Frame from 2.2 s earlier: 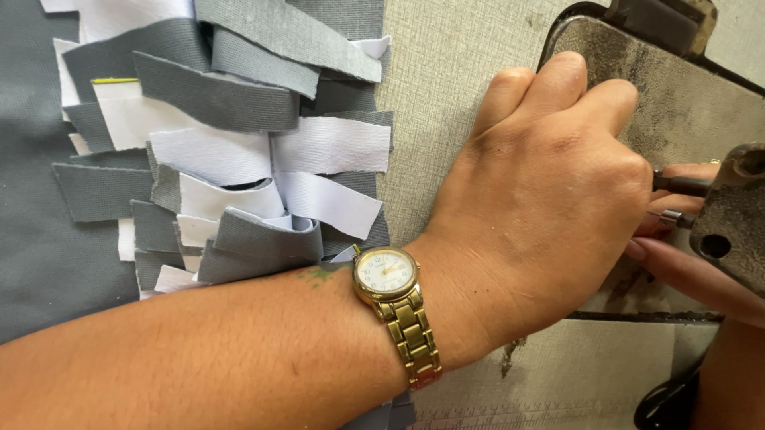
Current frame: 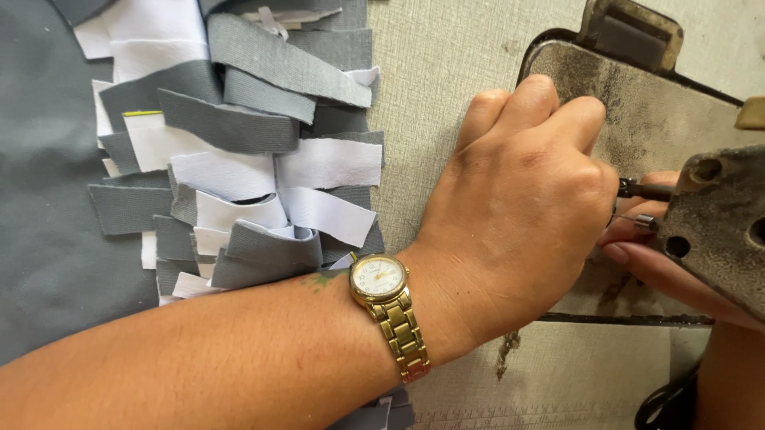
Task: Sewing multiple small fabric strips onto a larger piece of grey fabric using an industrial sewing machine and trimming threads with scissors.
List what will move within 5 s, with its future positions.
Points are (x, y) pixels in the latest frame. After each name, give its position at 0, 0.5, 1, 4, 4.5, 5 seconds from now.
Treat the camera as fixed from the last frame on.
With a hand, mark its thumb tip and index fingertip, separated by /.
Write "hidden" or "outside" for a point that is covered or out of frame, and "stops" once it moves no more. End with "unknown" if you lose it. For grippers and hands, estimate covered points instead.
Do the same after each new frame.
left hand: (593, 196)/(574, 223) (592, 182)/(570, 213) (588, 213)/(569, 229) (603, 192)/(592, 219) (600, 193)/(594, 227) (609, 190)/(627, 220)

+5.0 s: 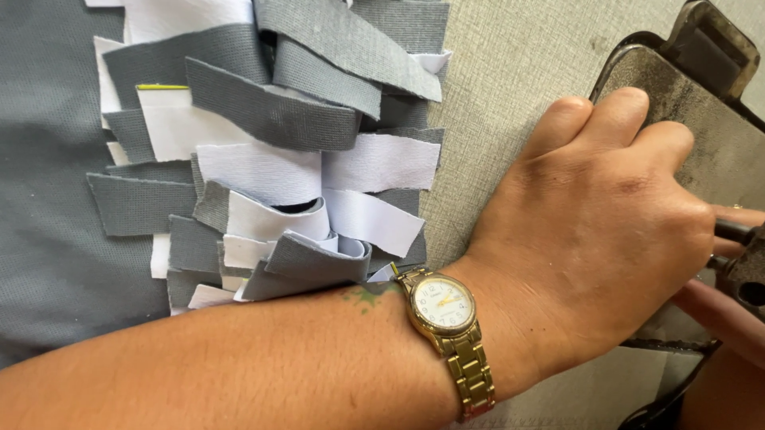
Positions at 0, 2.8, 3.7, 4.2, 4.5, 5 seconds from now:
large black scissors: (679, 411) (679, 411) (679, 411) (679, 411) outside outside
left hand: (671, 217)/(685, 251) outside outside outside outside outside
right hand: (676, 288)/(686, 215) outside/(723, 428) outside outside (645, 391)/(697, 383) outside

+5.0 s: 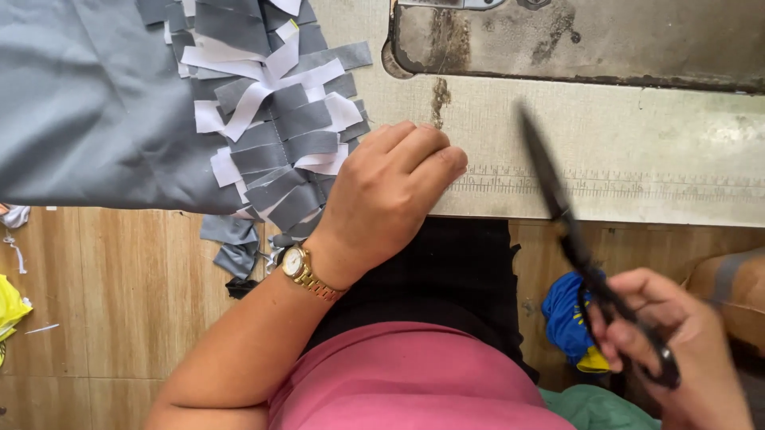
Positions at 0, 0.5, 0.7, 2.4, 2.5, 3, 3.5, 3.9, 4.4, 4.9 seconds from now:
large black scissors: (580, 257) (539, 275) (534, 275) (585, 43) (585, 43) hidden hidden hidden hidden hidden
thin sewing thread: (483, 172) (471, 165) (470, 161) hidden hidden hidden hidden hidden hidden hidden
left hand: (462, 154)/(453, 163) (449, 148)/(449, 164) (452, 149)/(449, 164) outside outside outside outside outside outside outside
right hand: (608, 338)/(606, 290) (588, 371)/(566, 299) (578, 371)/(548, 338) unknown

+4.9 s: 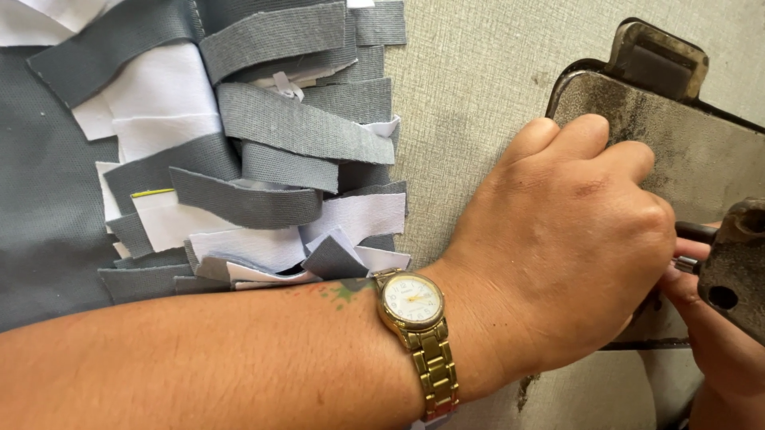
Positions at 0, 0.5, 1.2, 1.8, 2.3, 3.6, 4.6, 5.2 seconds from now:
left hand: (672, 241)/(628, 262) (680, 265)/(629, 260) (656, 245)/(628, 263) (657, 246)/(625, 264) (658, 246)/(627, 262) (649, 248)/(624, 266) (642, 239)/(624, 261) (646, 241)/(629, 257)
right hand: (660, 260)/(656, 243) (667, 270)/(665, 246) (674, 270)/(663, 247) (671, 266)/(660, 247) (670, 263)/(659, 246) (671, 267)/(662, 248) (634, 253)/(665, 233) (628, 247)/(669, 234)

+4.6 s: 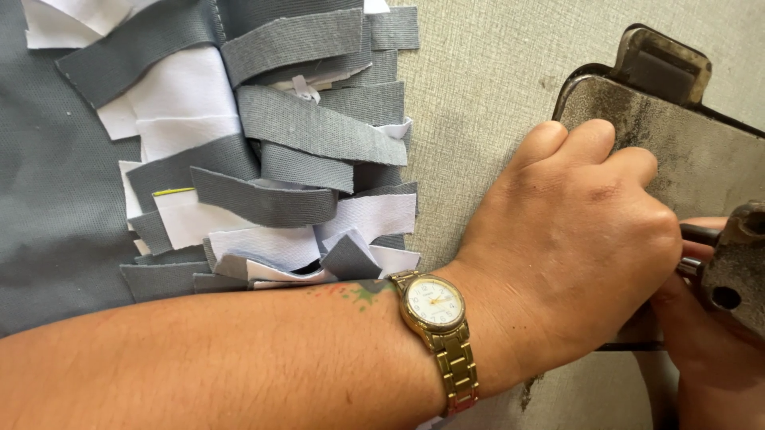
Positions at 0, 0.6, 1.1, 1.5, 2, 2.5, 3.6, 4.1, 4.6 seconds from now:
left hand: (644, 240)/(627, 261) (648, 242)/(631, 257) (639, 242)/(628, 258) (636, 242)/(628, 262) (648, 247)/(620, 266) (651, 275)/(621, 281) (666, 266)/(617, 277) (632, 262)/(618, 278) (634, 265)/(615, 278)
right hand: (635, 254)/(666, 234) (629, 247)/(670, 235) (630, 245)/(670, 231) (630, 248)/(670, 233) (640, 253)/(645, 248) (650, 288)/(646, 266) (639, 282)/(640, 263) (650, 276)/(642, 261) (645, 278)/(639, 257)

